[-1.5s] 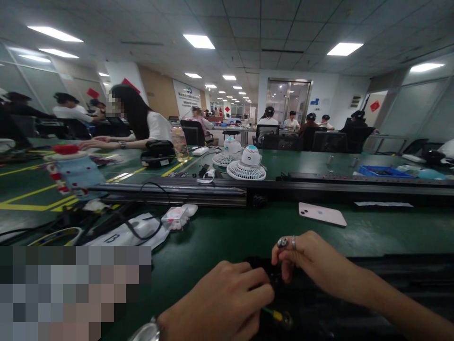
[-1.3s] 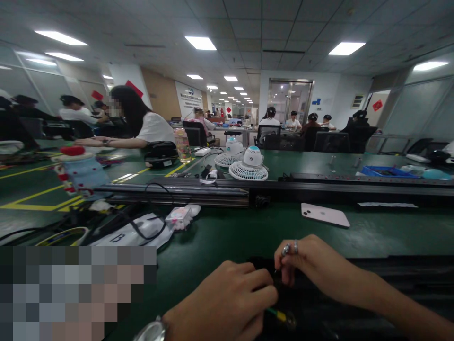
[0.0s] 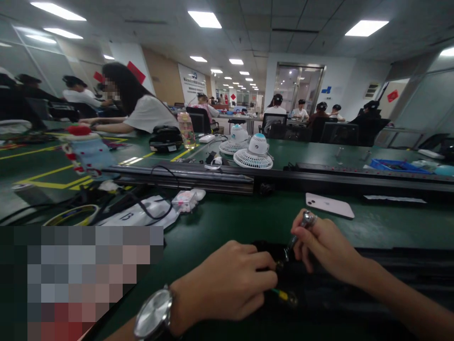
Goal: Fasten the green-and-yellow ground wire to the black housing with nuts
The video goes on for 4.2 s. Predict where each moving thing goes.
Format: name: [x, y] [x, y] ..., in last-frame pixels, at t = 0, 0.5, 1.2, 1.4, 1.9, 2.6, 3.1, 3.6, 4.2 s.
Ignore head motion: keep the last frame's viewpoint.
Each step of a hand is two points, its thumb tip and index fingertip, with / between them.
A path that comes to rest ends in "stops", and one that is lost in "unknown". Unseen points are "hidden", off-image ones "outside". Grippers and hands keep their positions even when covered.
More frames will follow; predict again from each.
left hand: [264, 294]/[265, 292] [266, 290]/[266, 290] [267, 291]/[265, 291] [266, 290]/[266, 290] [267, 292]/[267, 290] [267, 289]/[266, 290] [267, 288]/[267, 289] [270, 287]/[272, 287] [276, 283]/[281, 281]
right hand: [292, 229]/[296, 239] [289, 237]/[293, 244] [287, 243]/[290, 250] [287, 241]/[289, 249] [288, 239]/[290, 247] [289, 236]/[290, 247] [291, 233]/[287, 245] [292, 235]/[290, 248] [297, 241]/[293, 254]

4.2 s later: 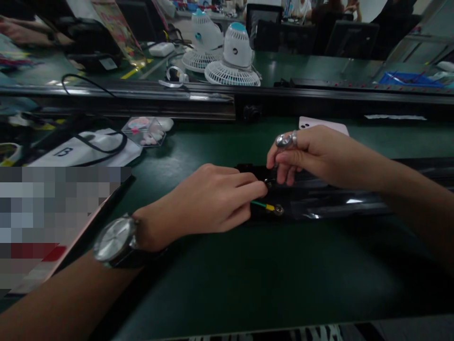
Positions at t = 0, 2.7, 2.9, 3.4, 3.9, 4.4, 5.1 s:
small silver wrench: [277, 153] [255, 150] [255, 157] [274, 150] [269, 156] [268, 156] [269, 160]
right hand: [275, 158]/[270, 173] [247, 160]/[261, 162] [250, 164]/[263, 167] [261, 156]/[268, 168] [259, 159]/[268, 171] [259, 159]/[268, 172] [259, 164]/[270, 176]

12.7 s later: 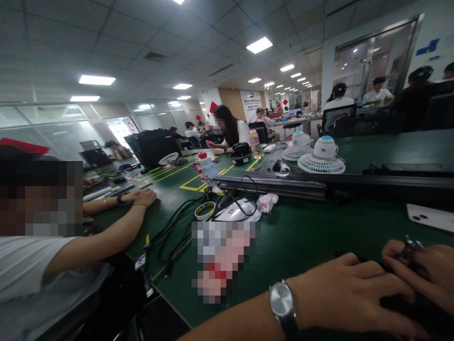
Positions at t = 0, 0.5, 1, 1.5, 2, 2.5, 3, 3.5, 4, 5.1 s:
small silver wrench: hidden [405, 242] [404, 233] [411, 233] [411, 229] [409, 232] [410, 232] [409, 232] [411, 238] [410, 238]
left hand: [396, 325]/[418, 327] [402, 320]/[399, 308] [391, 306]/[395, 301] [392, 305]/[397, 301] [391, 300]/[423, 311] [388, 297]/[401, 302] [390, 296]/[422, 303] [390, 296]/[422, 310] [387, 296]/[430, 324] [382, 294]/[421, 320]

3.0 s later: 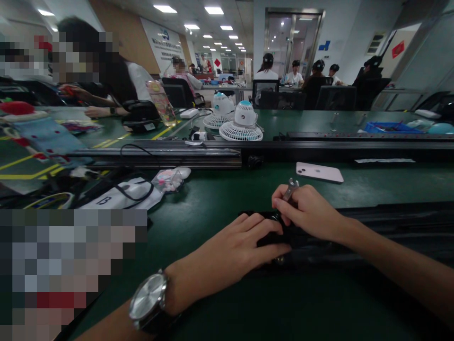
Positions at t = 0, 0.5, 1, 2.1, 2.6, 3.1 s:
left hand: [270, 255]/[289, 251] [270, 256]/[288, 256] [268, 256]/[292, 264] [266, 255]/[287, 264] [267, 256]/[284, 262] [266, 258]/[283, 262]
right hand: [275, 201]/[277, 213] [275, 202]/[277, 213] [273, 207]/[276, 217] [272, 208]/[275, 215] [272, 211]/[275, 218] [272, 212]/[276, 224]

